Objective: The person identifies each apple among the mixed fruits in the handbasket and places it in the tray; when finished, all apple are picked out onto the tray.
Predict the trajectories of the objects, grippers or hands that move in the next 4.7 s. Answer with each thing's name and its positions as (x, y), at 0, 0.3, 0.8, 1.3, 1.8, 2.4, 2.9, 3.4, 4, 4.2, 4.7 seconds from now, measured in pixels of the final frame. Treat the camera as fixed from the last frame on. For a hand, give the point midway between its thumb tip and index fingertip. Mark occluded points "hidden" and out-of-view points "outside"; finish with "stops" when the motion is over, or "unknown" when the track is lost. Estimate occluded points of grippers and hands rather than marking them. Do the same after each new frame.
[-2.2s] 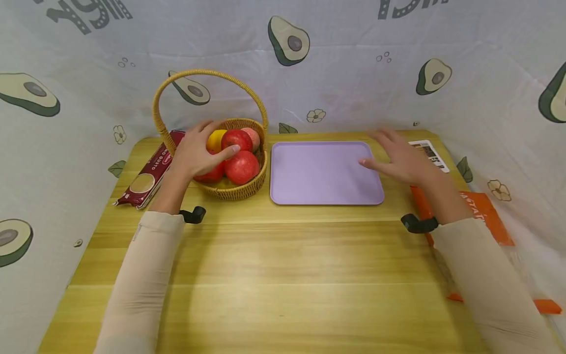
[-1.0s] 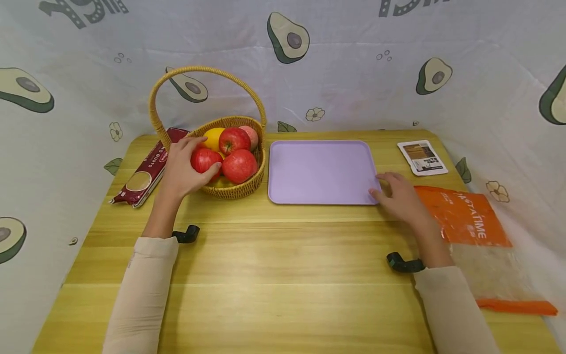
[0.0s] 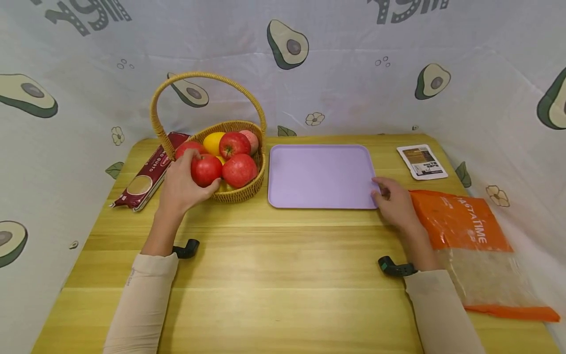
red apple: (206, 170) (205, 169) (203, 167) (215, 163) (246, 165) (282, 159) (298, 155) stops
left hand: (218, 168) (218, 168) (218, 161) (231, 157) (262, 160) (295, 155) (310, 151) (309, 147) (310, 153) (314, 156) (297, 163)

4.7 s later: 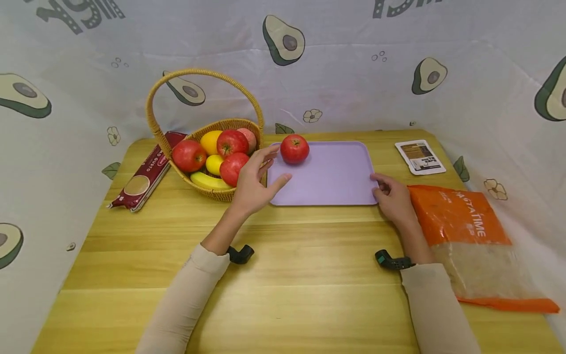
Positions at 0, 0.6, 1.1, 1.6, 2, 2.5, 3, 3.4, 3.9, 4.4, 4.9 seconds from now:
red apple: (188, 156) (188, 156) (189, 155) (191, 155) (193, 156) (193, 155) (195, 155) (196, 154) (198, 154) (211, 154) (251, 158)
left hand: (295, 160) (224, 141) (208, 147) (207, 151) (209, 156) (208, 157) (209, 155) (211, 152) (212, 149) (222, 146) (260, 151)

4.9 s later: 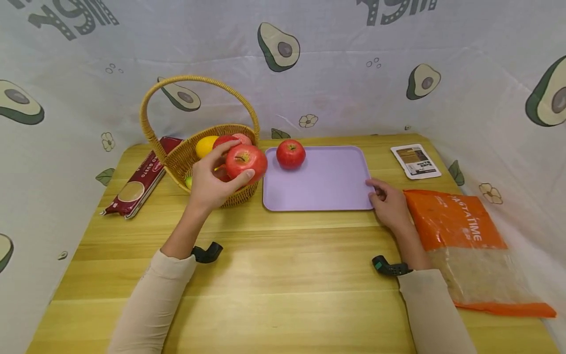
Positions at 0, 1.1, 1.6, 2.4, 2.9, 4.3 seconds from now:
red apple: (246, 164) (324, 158) (333, 151) stops
left hand: (256, 156) (334, 150) (342, 143) (342, 146) (331, 156) (241, 142)

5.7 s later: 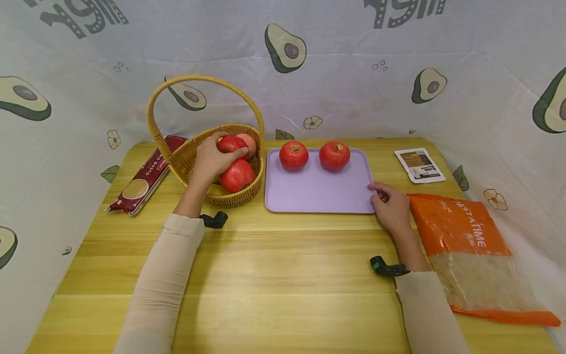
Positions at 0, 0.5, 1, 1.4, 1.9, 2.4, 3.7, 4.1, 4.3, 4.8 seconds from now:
red apple: (232, 147) (228, 144) (222, 140) (223, 144) (245, 154) (275, 166) (295, 182) stops
left hand: (245, 142) (240, 138) (236, 131) (236, 139) (257, 149) (289, 162) (308, 178) (304, 180) (305, 179) (298, 173)

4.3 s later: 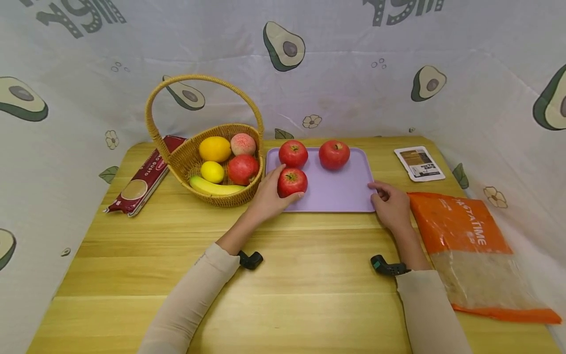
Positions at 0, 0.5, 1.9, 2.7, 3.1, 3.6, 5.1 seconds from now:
red apple: (243, 169) (243, 169) (243, 169) (242, 170) (241, 170) (243, 169) (262, 162)
left hand: (304, 178) (297, 172) (252, 158) (252, 159) (253, 155) (254, 161) (277, 157)

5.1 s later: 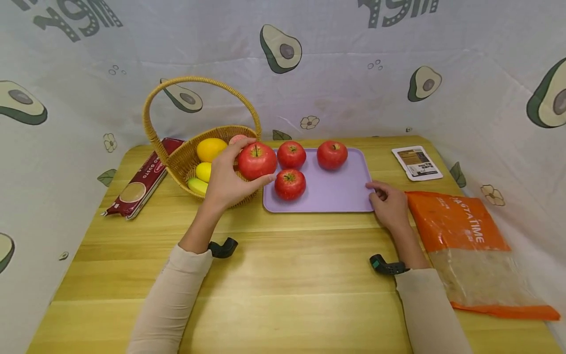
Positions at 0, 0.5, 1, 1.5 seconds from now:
red apple: (256, 161) (292, 165) (323, 171) (337, 180)
left hand: (275, 158) (309, 162) (339, 166) (350, 176)

